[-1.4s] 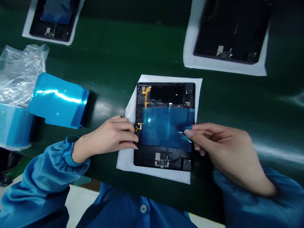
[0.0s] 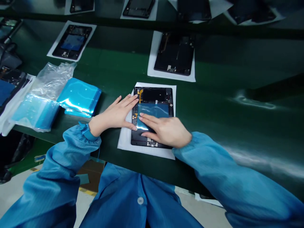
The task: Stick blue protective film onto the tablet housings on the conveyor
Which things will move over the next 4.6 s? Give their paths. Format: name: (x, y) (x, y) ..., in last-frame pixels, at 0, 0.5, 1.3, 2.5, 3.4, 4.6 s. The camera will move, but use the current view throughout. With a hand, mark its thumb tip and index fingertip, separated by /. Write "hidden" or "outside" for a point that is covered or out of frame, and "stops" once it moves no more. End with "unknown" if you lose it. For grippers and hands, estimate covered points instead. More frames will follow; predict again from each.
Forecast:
black tablet housing on white sheet: (153, 117) (153, 117) (151, 116) (200, 56) (195, 56) (195, 56)
black tablet housing on white sheet: (175, 53) (175, 53) (175, 53) (145, 49) (143, 116) (156, 121)
blue protective film: (153, 117) (153, 118) (152, 116) (203, 53) (154, 56) (154, 56)
left hand: (136, 128)/(138, 99) (136, 127)/(137, 99) (148, 84)/(148, 81) (123, 60)/(121, 58) (119, 120)/(117, 123) (62, 197)/(62, 194)
right hand: (142, 129)/(139, 114) (150, 127)/(149, 117) (157, 125)/(156, 112) (218, 51)/(218, 57) (159, 122)/(157, 125) (63, 218)/(56, 182)

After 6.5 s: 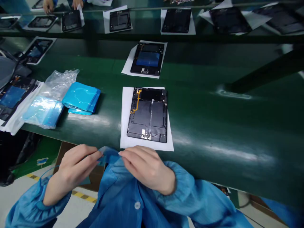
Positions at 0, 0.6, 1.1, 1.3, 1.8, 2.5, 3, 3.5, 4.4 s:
blue protective film: (109, 156) (157, 109) (156, 117) (156, 118) (157, 120) (157, 120) (156, 120) (156, 120) (154, 117)
left hand: (95, 156)/(108, 153) (131, 129)/(125, 133) (133, 124)/(133, 125) (135, 124)/(135, 125) (136, 124)/(135, 124) (135, 124)/(134, 125) (135, 123)/(133, 126) (135, 123)/(133, 126) (148, 119)/(152, 119)
right hand: (125, 157)/(116, 160) (164, 108)/(172, 111) (162, 113)/(169, 117) (161, 114)/(169, 119) (163, 115)/(170, 120) (164, 116)/(171, 121) (164, 117)/(169, 120) (164, 117)/(168, 120) (171, 104)/(172, 107)

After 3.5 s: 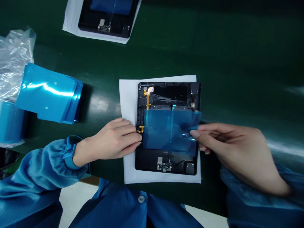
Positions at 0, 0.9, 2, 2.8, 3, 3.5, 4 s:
black tablet housing on white sheet: (168, 128) (168, 128) (168, 128) (168, 128) (168, 128) (159, 127) (172, 112)
blue protective film: (171, 131) (169, 127) (163, 125) (160, 123) (161, 124) (157, 121) (167, 112)
left hand: (140, 141)/(137, 141) (160, 131)/(166, 128) (141, 144)/(145, 97) (141, 145)/(142, 94) (140, 141)/(142, 95) (159, 78)/(154, 75) (181, 25)/(170, 30)
right hand: (188, 132)/(191, 132) (212, 116)/(208, 117) (153, 144)/(151, 126) (171, 135)/(173, 114) (175, 163)/(168, 145) (188, 143)/(187, 129) (201, 131)/(188, 132)

